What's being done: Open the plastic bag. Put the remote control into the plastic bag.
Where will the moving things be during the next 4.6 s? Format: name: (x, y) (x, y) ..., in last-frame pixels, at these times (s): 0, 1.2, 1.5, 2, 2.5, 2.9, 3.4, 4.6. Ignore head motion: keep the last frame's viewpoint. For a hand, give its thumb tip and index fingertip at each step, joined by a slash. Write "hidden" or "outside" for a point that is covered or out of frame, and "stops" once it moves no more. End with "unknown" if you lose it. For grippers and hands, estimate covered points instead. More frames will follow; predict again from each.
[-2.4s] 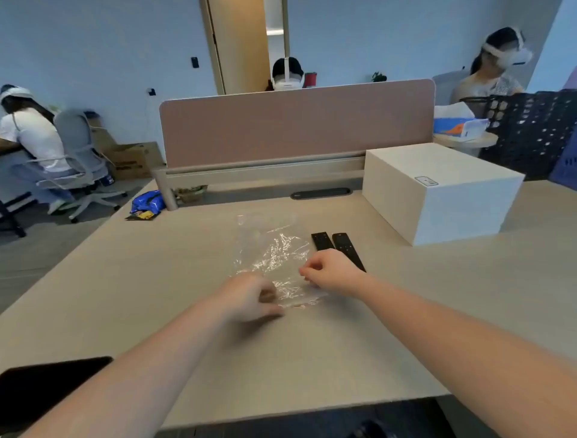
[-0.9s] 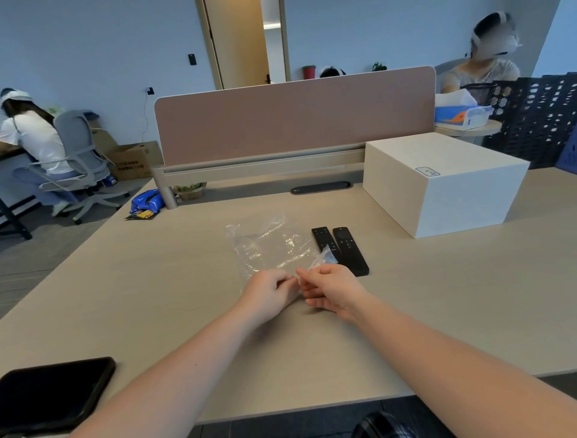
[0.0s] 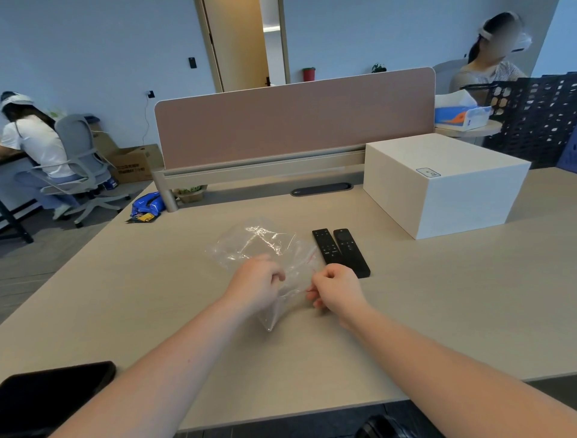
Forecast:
clear plastic zip bag: (269, 264) (278, 259) (278, 258) (267, 248) (274, 246) (272, 245) (272, 248) (277, 247)
slim black remote control: (327, 248) (324, 249) (335, 253) (311, 248) (295, 268) (263, 248) stops
rounded black remote control: (352, 253) (352, 253) (352, 253) (352, 253) (352, 253) (352, 253) (352, 253) (334, 266)
left hand: (274, 273)/(281, 276) (259, 271)/(267, 260) (267, 262)/(255, 278) (258, 242)/(257, 252) (283, 250)/(284, 263) (280, 255)/(275, 271) (280, 257)/(276, 271) (272, 246)/(274, 260)
right hand: (320, 281)/(315, 283) (332, 269)/(340, 264) (348, 262)/(349, 257) (341, 261)/(340, 248) (300, 278)/(309, 273) (287, 275)/(287, 276) (304, 266)/(296, 263) (348, 281)/(344, 266)

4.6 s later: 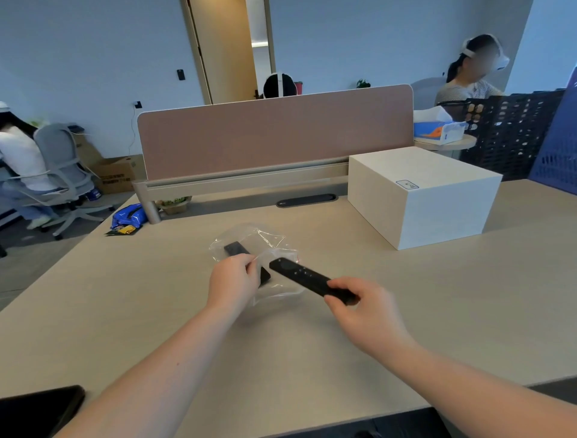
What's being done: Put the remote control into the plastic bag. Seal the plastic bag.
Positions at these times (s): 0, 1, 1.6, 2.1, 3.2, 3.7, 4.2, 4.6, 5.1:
rounded black remote control: (312, 280) (269, 264) (264, 258) (264, 258) (261, 255) (262, 257) (263, 257) (265, 258) (269, 261)
left hand: (253, 259)/(255, 273) (252, 269)/(255, 277) (284, 314)/(275, 282) (245, 311)/(245, 313) (240, 298)/(241, 300) (239, 301)/(243, 305) (236, 301)/(239, 303) (241, 300)/(243, 304) (235, 306)/(237, 309)
right hand: (329, 293)/(325, 279) (295, 290)/(291, 288) (303, 265)/(295, 248) (316, 260)/(311, 259) (249, 297)/(252, 292) (250, 304)/(254, 310) (263, 310)/(255, 311) (281, 294)/(271, 299) (334, 288)/(323, 292)

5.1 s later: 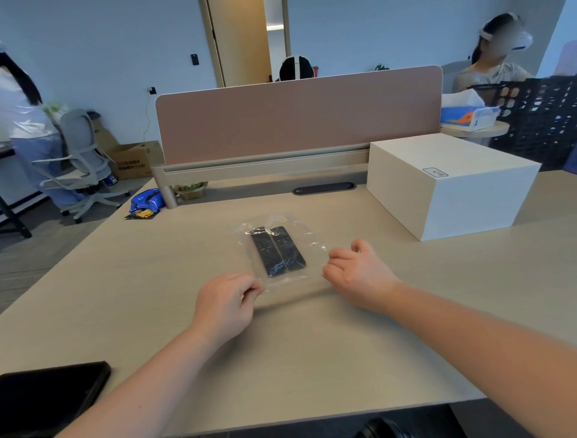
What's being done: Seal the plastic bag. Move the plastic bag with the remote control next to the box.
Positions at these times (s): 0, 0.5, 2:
clear plastic zip bag: (283, 253) (290, 256) (323, 240)
slim black remote control: (268, 252) (271, 253) (304, 226)
rounded black remote control: (288, 248) (292, 250) (322, 230)
left hand: (255, 291)/(257, 294) (255, 296)/(254, 302) (311, 252)/(299, 227)
right hand: (355, 278)/(344, 281) (365, 275)/(360, 273) (349, 223)/(346, 206)

